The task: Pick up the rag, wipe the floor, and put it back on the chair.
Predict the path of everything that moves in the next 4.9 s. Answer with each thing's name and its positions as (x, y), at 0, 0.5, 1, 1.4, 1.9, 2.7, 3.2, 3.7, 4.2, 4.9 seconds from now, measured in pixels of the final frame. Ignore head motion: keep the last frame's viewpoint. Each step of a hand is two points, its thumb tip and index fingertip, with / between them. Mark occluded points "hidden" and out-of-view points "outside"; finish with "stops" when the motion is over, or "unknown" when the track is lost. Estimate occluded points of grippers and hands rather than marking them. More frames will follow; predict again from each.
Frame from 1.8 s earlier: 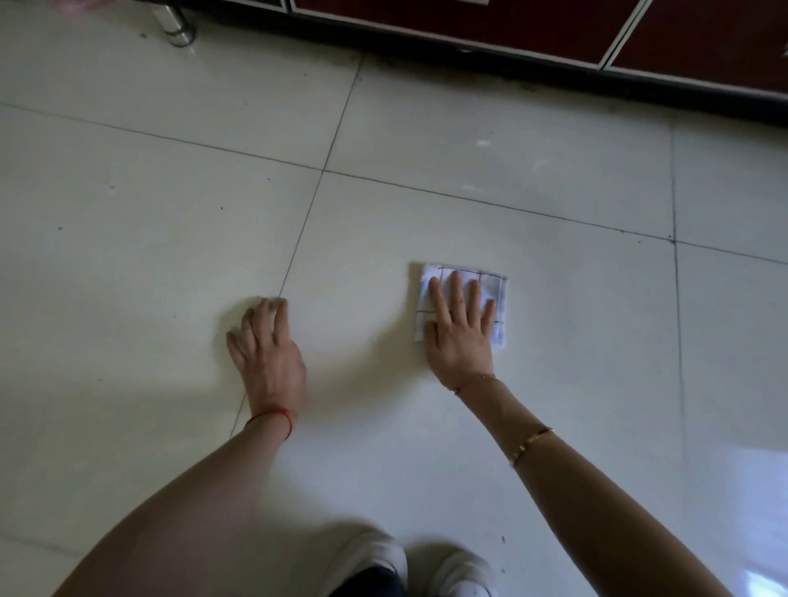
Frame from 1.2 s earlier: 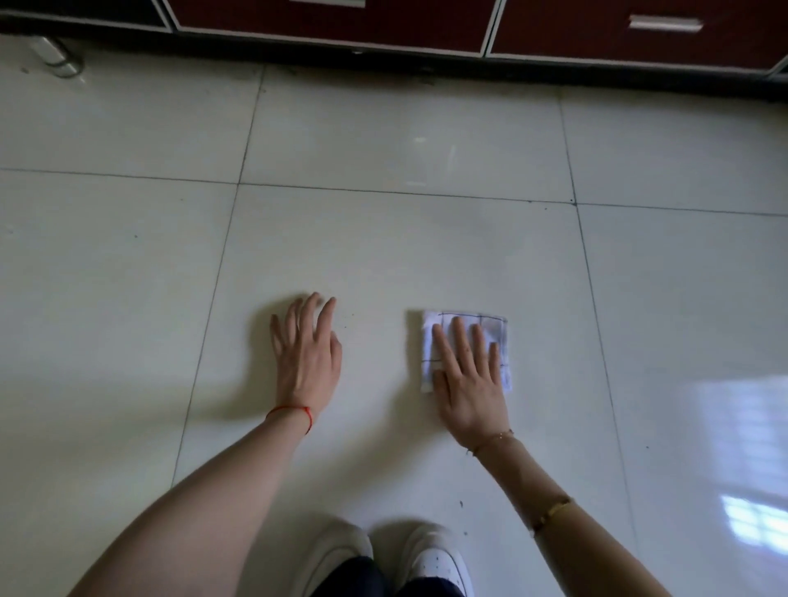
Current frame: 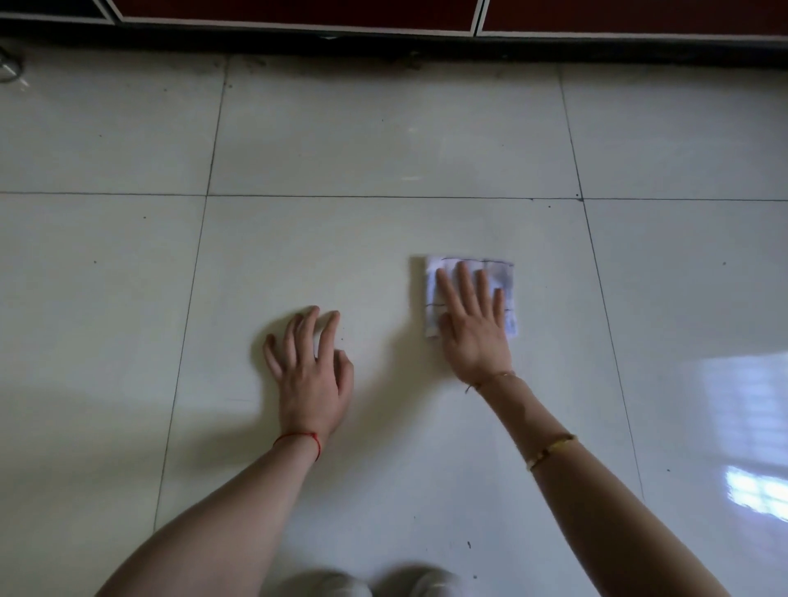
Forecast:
folded blue and white plaid rag: (470, 298) (432, 214) (437, 312) (500, 383) (605, 340) (480, 238) (585, 339) (417, 278) (307, 368) (292, 187)
left hand: (335, 354)/(330, 318) (335, 352)/(330, 316) (338, 355)/(332, 319) (340, 357)/(341, 327) (417, 331)/(423, 300) (415, 332)/(422, 299) (419, 331)/(421, 303) (272, 361)/(264, 328) (202, 388)/(187, 355) (201, 376)/(186, 344)
right hand: (446, 317)/(444, 271) (408, 231)/(408, 188) (413, 333)/(410, 287) (476, 400)/(484, 349) (570, 336)/(603, 301) (454, 256)/(455, 217) (552, 341)/(578, 305) (390, 297)/(386, 252) (292, 402)/(272, 366) (271, 209)/(262, 173)

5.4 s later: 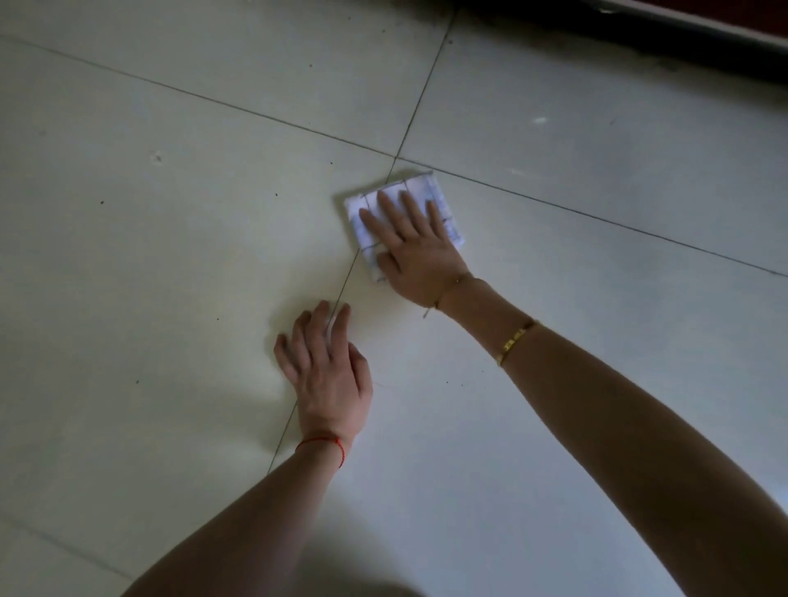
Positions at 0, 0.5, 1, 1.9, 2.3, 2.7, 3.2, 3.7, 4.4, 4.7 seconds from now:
folded blue and white plaid rag: (404, 224) (524, 238) (445, 396) (654, 421) (690, 508) (784, 486) (610, 447) (597, 429) (673, 424) hidden
left hand: (346, 348)/(340, 311) (346, 352)/(339, 310) (355, 351)/(340, 317) (450, 386)/(457, 345) (521, 401)/(532, 363) (532, 404)/(542, 369) (527, 409)/(517, 385) (555, 414)/(547, 408) (633, 406)/(606, 385) unknown
right hand: (380, 253)/(369, 211) (490, 253)/(498, 207) (416, 423)/(413, 373) (607, 420)/(637, 373) (643, 510)/(668, 460) (731, 468)/(780, 436) (606, 432)/(598, 393) (649, 438)/(652, 422) (714, 424)/(700, 423) unknown

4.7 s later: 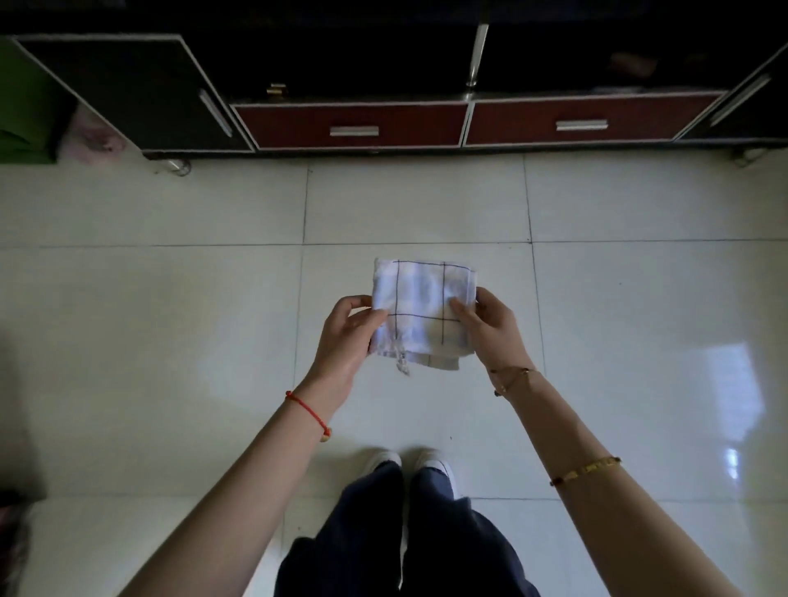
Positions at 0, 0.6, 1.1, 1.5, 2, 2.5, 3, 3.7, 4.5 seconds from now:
folded blue and white plaid rag: (424, 311) hidden hidden hidden hidden hidden hidden hidden outside

